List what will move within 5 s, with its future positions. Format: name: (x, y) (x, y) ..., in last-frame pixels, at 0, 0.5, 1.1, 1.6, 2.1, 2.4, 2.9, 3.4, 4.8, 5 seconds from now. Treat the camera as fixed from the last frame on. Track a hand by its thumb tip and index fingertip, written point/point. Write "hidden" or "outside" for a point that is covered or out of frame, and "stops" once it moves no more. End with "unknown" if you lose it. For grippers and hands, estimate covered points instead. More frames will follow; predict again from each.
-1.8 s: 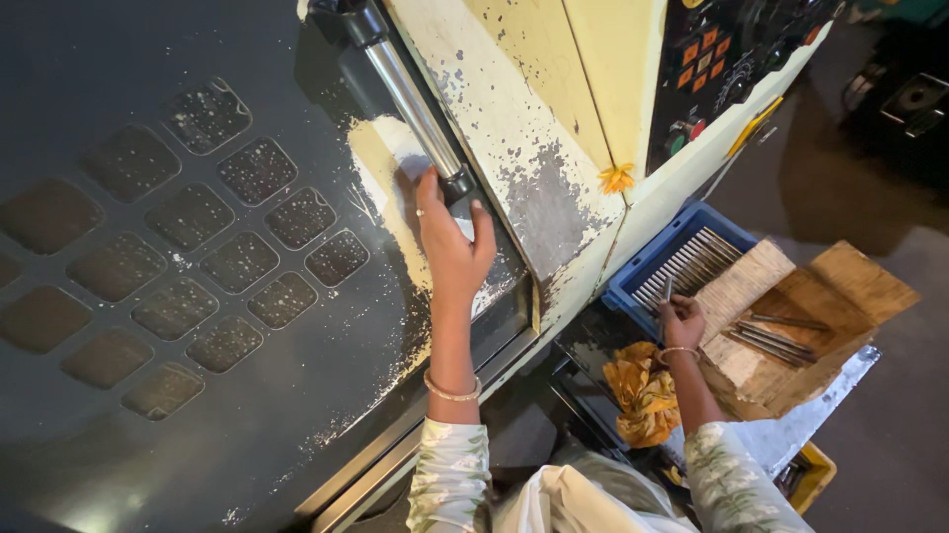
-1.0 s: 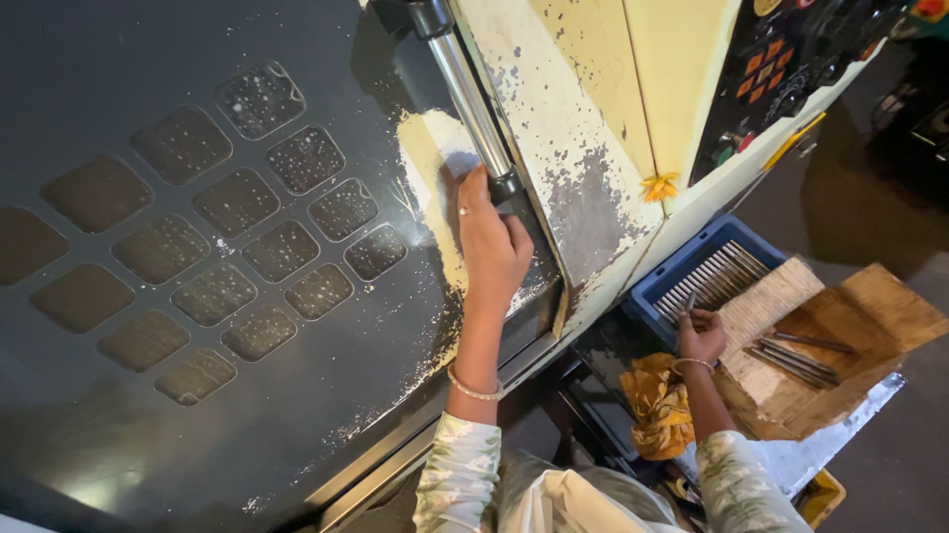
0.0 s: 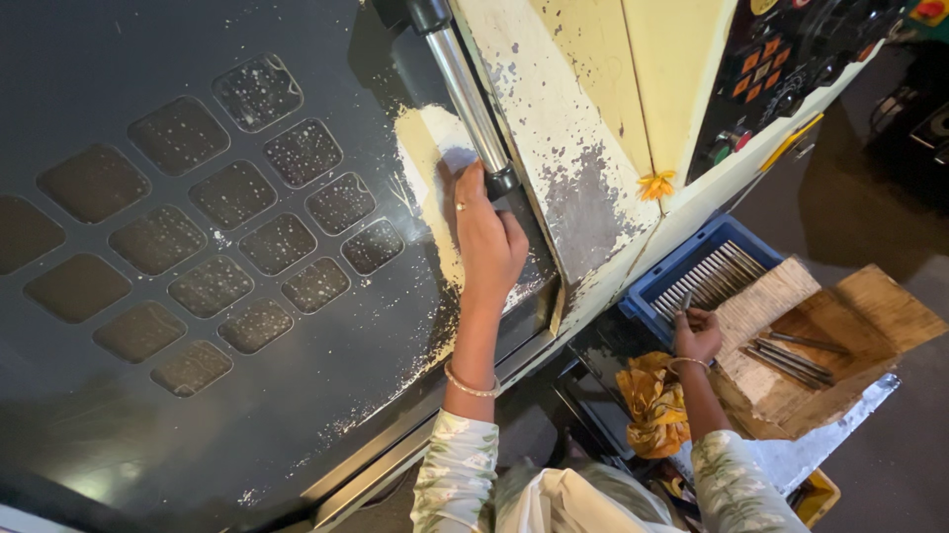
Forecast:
left hand: (495, 214)/(481, 162) (499, 213)/(482, 165) (502, 212)/(483, 164) (506, 210)/(483, 163) (509, 201)/(481, 163) stops

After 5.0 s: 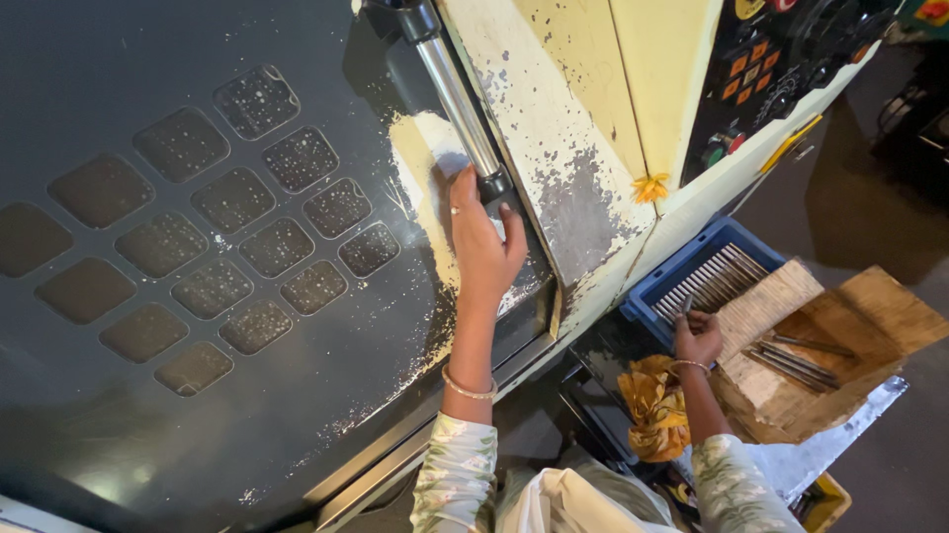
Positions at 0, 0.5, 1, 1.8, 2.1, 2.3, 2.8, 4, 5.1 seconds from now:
left hand: (500, 205)/(471, 166) (486, 222)/(471, 165) (454, 254)/(464, 178) (454, 255)/(461, 182) (457, 257)/(465, 184) (457, 257)/(465, 183) (460, 244)/(471, 189) (455, 229)/(467, 188) (460, 239)/(464, 184)

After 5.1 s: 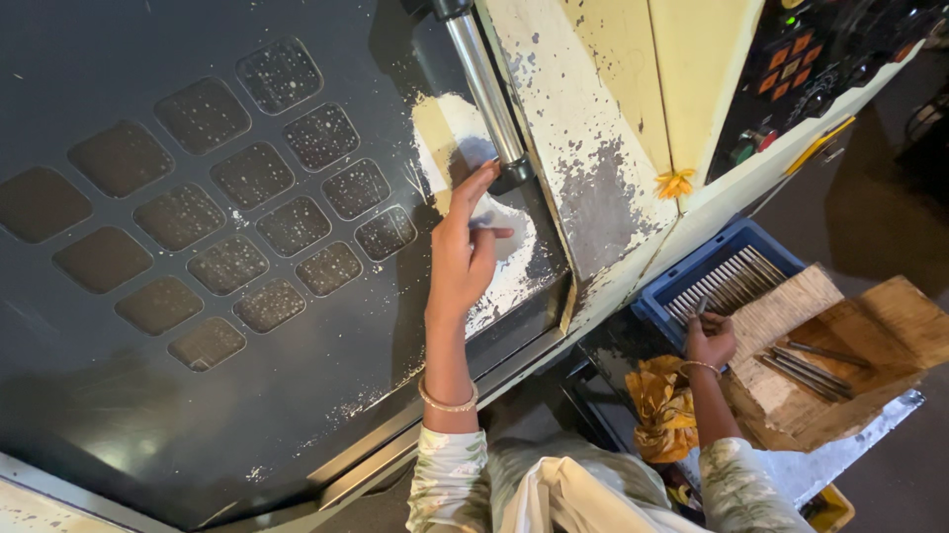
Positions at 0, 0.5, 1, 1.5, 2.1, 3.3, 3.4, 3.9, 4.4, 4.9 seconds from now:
left hand: (479, 225)/(487, 168) (512, 215)/(493, 175) (507, 207)/(490, 177) (505, 208)/(491, 178) (507, 210)/(491, 177) (518, 217)/(497, 176) (518, 217)/(498, 178) (519, 221)/(497, 182) stops

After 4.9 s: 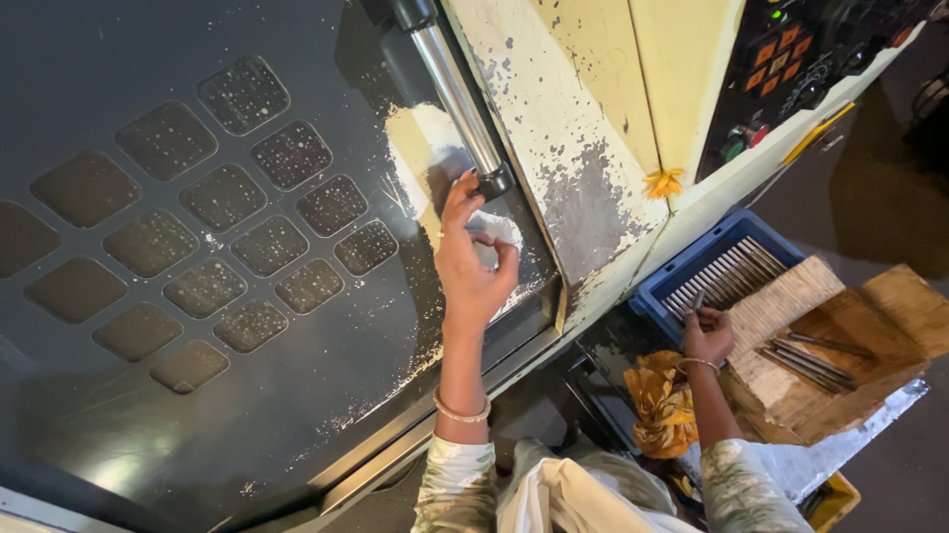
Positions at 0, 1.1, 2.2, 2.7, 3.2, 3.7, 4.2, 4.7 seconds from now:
left hand: (500, 238)/(476, 197) (469, 217)/(446, 183) (455, 222)/(442, 183) (458, 223)/(443, 186) stops

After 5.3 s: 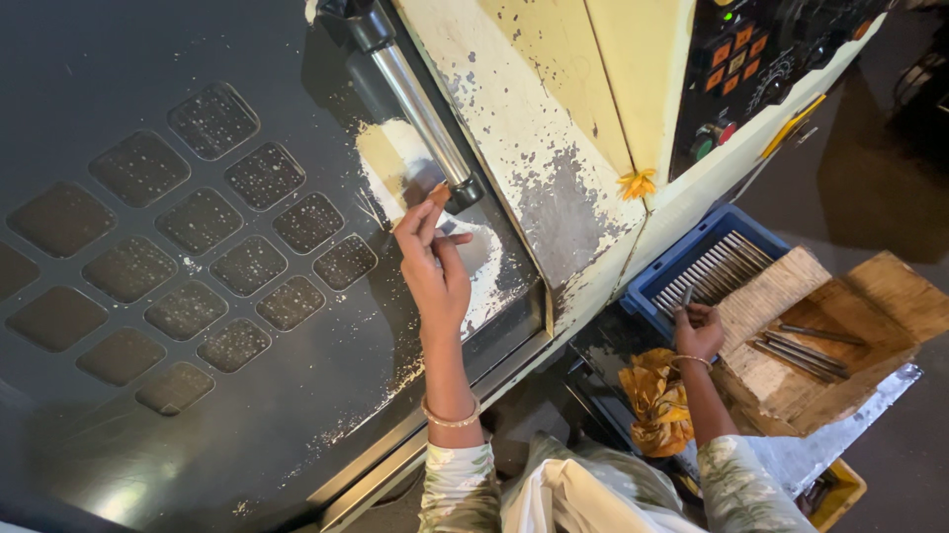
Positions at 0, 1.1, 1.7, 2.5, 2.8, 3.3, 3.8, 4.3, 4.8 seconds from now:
dark grey sliding machine door with handle: (307, 222) (307, 222) (307, 222) (299, 243) (301, 252) (301, 259) (294, 262) (278, 273) (193, 326)
slim steel rod: (685, 299) (685, 298) (684, 298) (689, 299) (693, 296) (690, 297) (692, 293) (697, 291) (602, 348)
left hand: (435, 233)/(426, 204) (436, 235)/(423, 203) (441, 133)/(421, 109) (402, 90)/(436, 107) (414, 93)/(442, 114) (426, 96)/(443, 125) (415, 104)/(429, 141) (406, 117)/(419, 154) (337, 184)/(345, 205)
right hand: (677, 298)/(692, 299) (676, 299)/(689, 300) (676, 299)/(690, 300) (683, 295)/(695, 298) (685, 294)/(699, 295) (682, 291)/(696, 291) (684, 289)/(698, 290) (689, 289)/(706, 285) (603, 350)/(605, 332)

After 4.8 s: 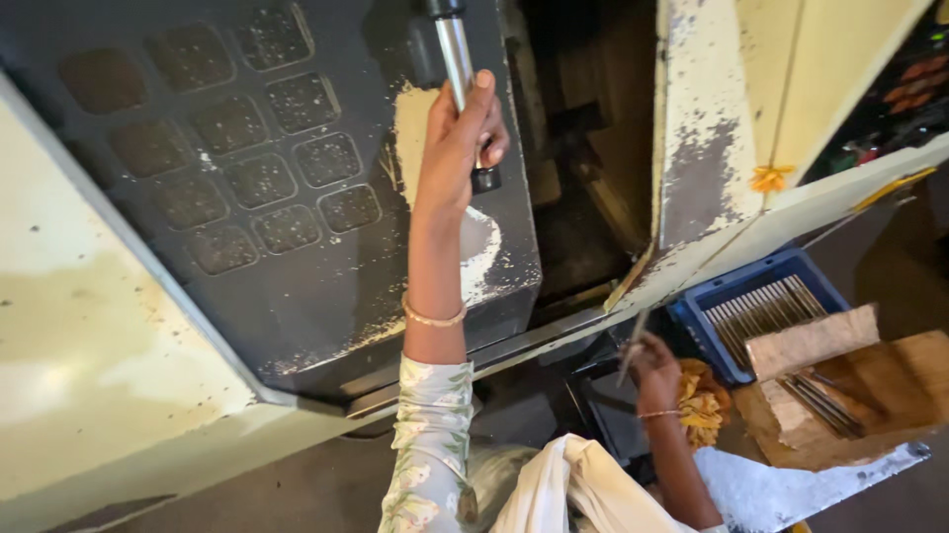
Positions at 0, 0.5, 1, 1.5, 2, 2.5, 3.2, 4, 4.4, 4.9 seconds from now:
dark grey sliding machine door with handle: (326, 160) (263, 203) (249, 208) (255, 211) (259, 196) (239, 185) (229, 193) (222, 216) (239, 200) (231, 191)
slim steel rod: (632, 348) (520, 364) (437, 228) hidden hidden hidden (356, 93) (337, 102) (338, 119) (338, 116)
slim steel rod: hidden hidden (320, 73) (320, 73) (337, 61) (355, 52) (345, 73) (354, 83) hidden hidden
left hand: (484, 74)/(476, 103) (327, 122)/(323, 145) (238, 170)/(210, 168) (197, 177)/(154, 185) (205, 170)/(163, 178) (198, 170)/(167, 180) (198, 180)/(167, 202) (179, 186)/(151, 207) (187, 186)/(161, 207) (187, 185)/(162, 209)
right hand: (633, 350)/(639, 333) (521, 368)/(518, 355) (443, 224)/(454, 184) (310, 73)/(310, 83) (360, 60)/(351, 59) (370, 57)/(351, 57) (350, 75)/(340, 70) (345, 94)/(339, 88) (320, 113)/(334, 83) (319, 114)/(341, 80)

